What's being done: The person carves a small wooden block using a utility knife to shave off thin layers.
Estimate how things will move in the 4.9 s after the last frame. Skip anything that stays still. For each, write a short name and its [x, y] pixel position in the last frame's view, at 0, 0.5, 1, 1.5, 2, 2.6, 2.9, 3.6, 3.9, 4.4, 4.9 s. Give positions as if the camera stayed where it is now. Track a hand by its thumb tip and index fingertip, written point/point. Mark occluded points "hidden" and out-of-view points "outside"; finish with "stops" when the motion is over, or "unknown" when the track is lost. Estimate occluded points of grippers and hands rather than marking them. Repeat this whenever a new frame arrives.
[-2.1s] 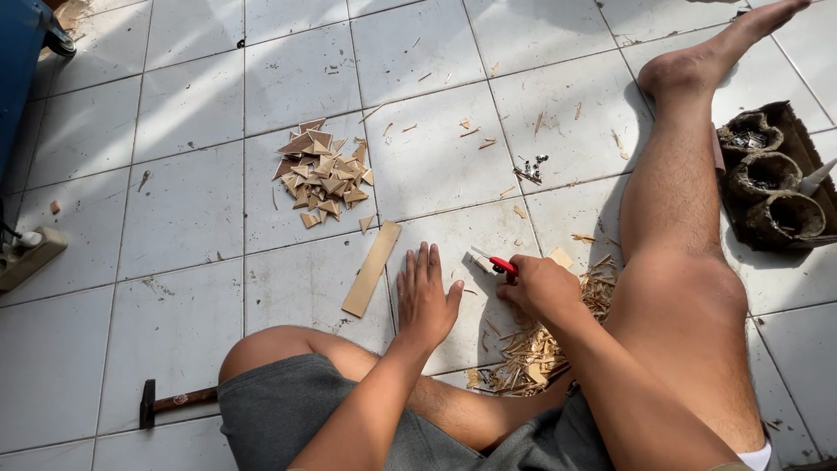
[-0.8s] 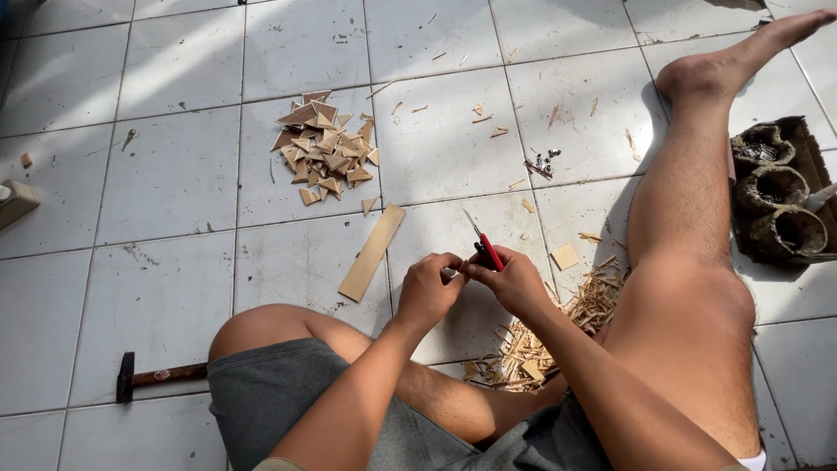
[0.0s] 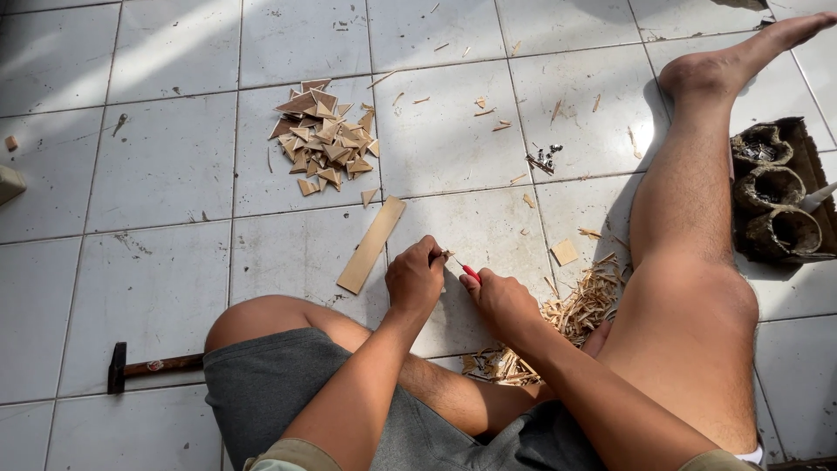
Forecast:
red utility knife: [469, 272] [476, 267] [473, 273] [504, 245] [500, 244] [494, 247] [473, 270] [474, 279] stops
left hand: [442, 259]/[442, 259] [442, 259]/[440, 258] [443, 259]/[440, 260] [447, 254]/[443, 249] [463, 262]/[462, 255] [454, 252]/[465, 270] [437, 254]/[445, 266] stops
right hand: [475, 272]/[483, 289] [468, 253]/[478, 283] [470, 275]/[485, 297] [484, 254]/[492, 271] [476, 256]/[480, 264] [466, 261]/[473, 269] [472, 273]/[477, 291] [471, 281]/[481, 300] stops

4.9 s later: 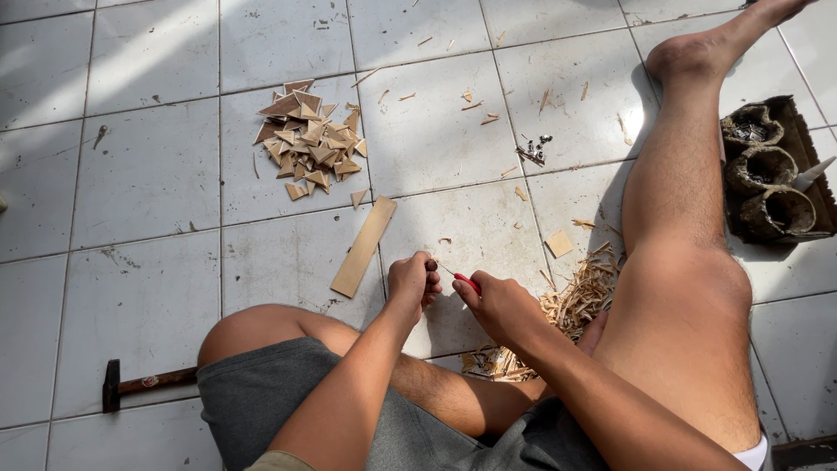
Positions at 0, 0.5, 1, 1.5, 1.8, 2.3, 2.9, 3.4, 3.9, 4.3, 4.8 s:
red utility knife: [463, 279] [458, 276] [458, 281] [465, 281] [483, 251] [496, 242] [515, 233] [474, 251] [462, 275] stops
small triangular wood piece: [430, 258] [432, 258] [433, 260] [433, 259] [446, 262] [424, 241] [469, 256] [455, 262] [435, 258] stops
left hand: [426, 257]/[432, 266] [426, 259]/[433, 268] [425, 261]/[433, 269] [423, 260]/[432, 269] [444, 256]/[441, 271] [415, 248]/[414, 257] [460, 258]/[463, 269] [449, 258]/[453, 271] [427, 258]/[433, 269] stops
right hand: [457, 281]/[470, 298] [453, 278]/[469, 297] [453, 283]/[466, 306] [461, 283]/[478, 307] [461, 262]/[478, 281] [478, 244]/[479, 265] [493, 236]/[498, 250] [462, 265]/[467, 281] [462, 279]/[472, 293] [454, 278]/[468, 293] [459, 276]/[474, 297]

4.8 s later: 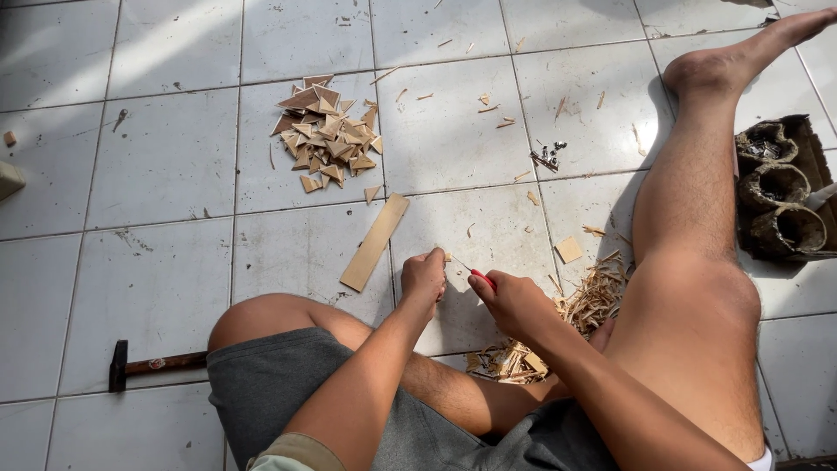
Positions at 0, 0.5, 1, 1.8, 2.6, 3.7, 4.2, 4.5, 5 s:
red utility knife: [477, 275] [474, 278] [472, 278] [485, 273] [492, 255] [488, 238] [493, 235] [484, 245] [458, 253]
small triangular wood piece: [446, 256] [446, 256] [445, 256] [446, 259] [442, 254] [357, 184] stops
small square wood piece: [569, 250] [569, 250] [569, 250] [569, 250] [569, 250] [430, 244] [433, 246] [436, 247] [453, 246]
left hand: [440, 259]/[445, 269] [439, 258]/[445, 267] [438, 258]/[443, 268] [437, 261]/[441, 268] [440, 262]/[446, 274] [441, 254]/[439, 241] [426, 247]/[432, 236] [420, 259]/[426, 245] [446, 259]/[448, 256]
right hand: [473, 277]/[484, 300] [471, 280]/[484, 299] [468, 281]/[482, 298] [481, 275]/[496, 294] [487, 257]/[501, 273] [462, 268]/[477, 254] [486, 228]/[482, 256] [473, 252]/[471, 262] [457, 264]/[471, 273]

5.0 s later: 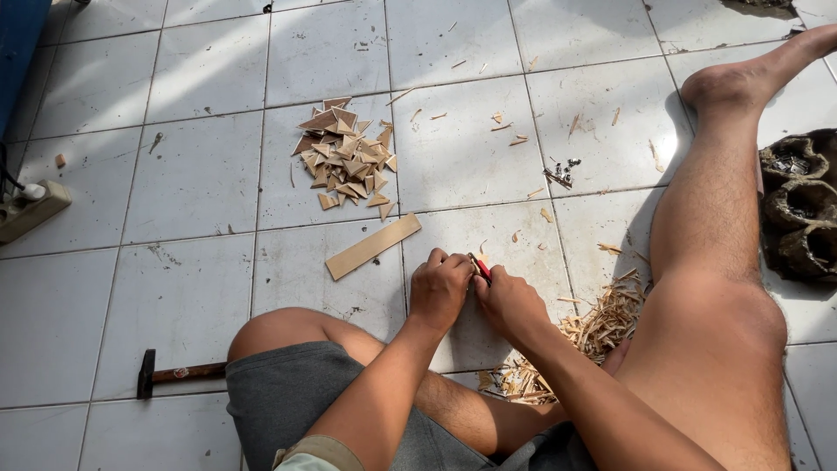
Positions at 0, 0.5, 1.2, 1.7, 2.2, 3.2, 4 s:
red utility knife: [481, 268] [486, 277] [516, 275] [502, 266] [501, 272] [519, 278] [527, 279]
small square wood piece: [476, 262] [478, 266] [487, 266] [492, 258] [498, 260] [494, 297] [500, 280]
left hand: [468, 274]/[471, 271] [468, 276]/[468, 277] [472, 271]/[463, 249] [487, 269]/[486, 270] [481, 269]/[482, 269] [488, 299]/[488, 296] [491, 271]/[493, 274]
right hand: [480, 279]/[494, 288] [487, 289]/[501, 298] [508, 283]/[515, 293] [500, 275]/[508, 283] [499, 284]/[512, 295] [499, 300]/[506, 300] [508, 282]/[509, 285]

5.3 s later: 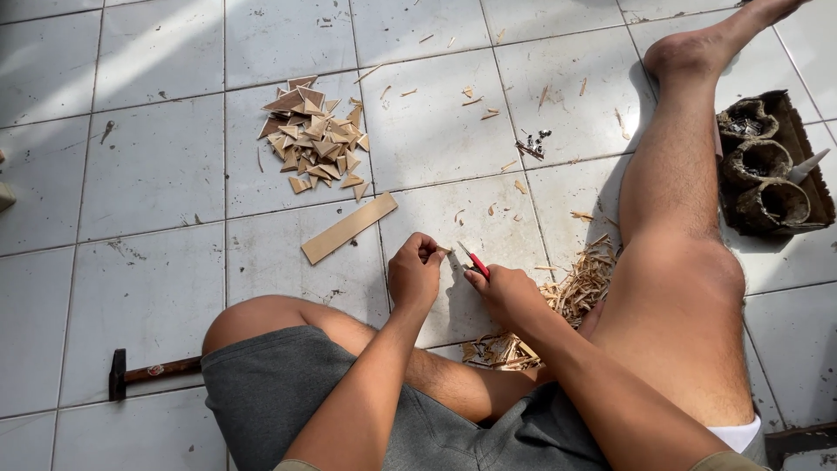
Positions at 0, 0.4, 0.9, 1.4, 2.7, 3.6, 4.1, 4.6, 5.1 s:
red utility knife: [477, 264] [466, 270] [486, 250] [504, 232] [469, 276] [468, 276] [468, 276] [462, 273] [462, 273]
small square wood piece: [443, 250] [444, 254] [440, 250] [464, 240] [438, 257] stops
left hand: [439, 256]/[438, 252] [440, 260]/[440, 258] [441, 256]/[440, 249] [455, 245]/[456, 257] [430, 254]/[438, 262] stops
right hand: [468, 273]/[485, 293] [462, 283]/[482, 296] [476, 248]/[473, 274] [479, 238]/[483, 242] [467, 278]/[480, 296] [466, 279]/[480, 298] [464, 280]/[478, 299] [459, 275]/[473, 297] [460, 273]/[473, 299]

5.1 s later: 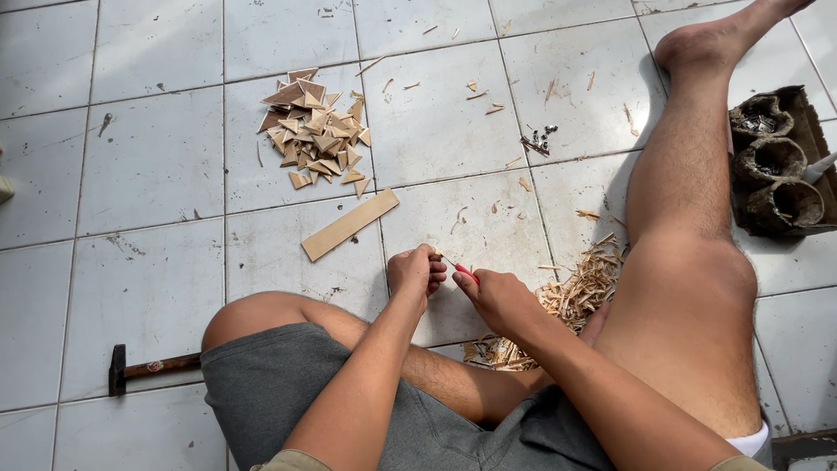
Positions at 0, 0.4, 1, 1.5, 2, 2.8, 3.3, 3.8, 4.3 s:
red utility knife: [463, 271] [459, 270] [485, 253] [473, 248] [462, 266] stops
right hand: [461, 271]/[474, 297] [456, 272]/[472, 296] [471, 263]/[482, 283] [457, 260]/[470, 275] [462, 271]/[476, 286] [459, 270]/[477, 286] [456, 267]/[474, 285] stops

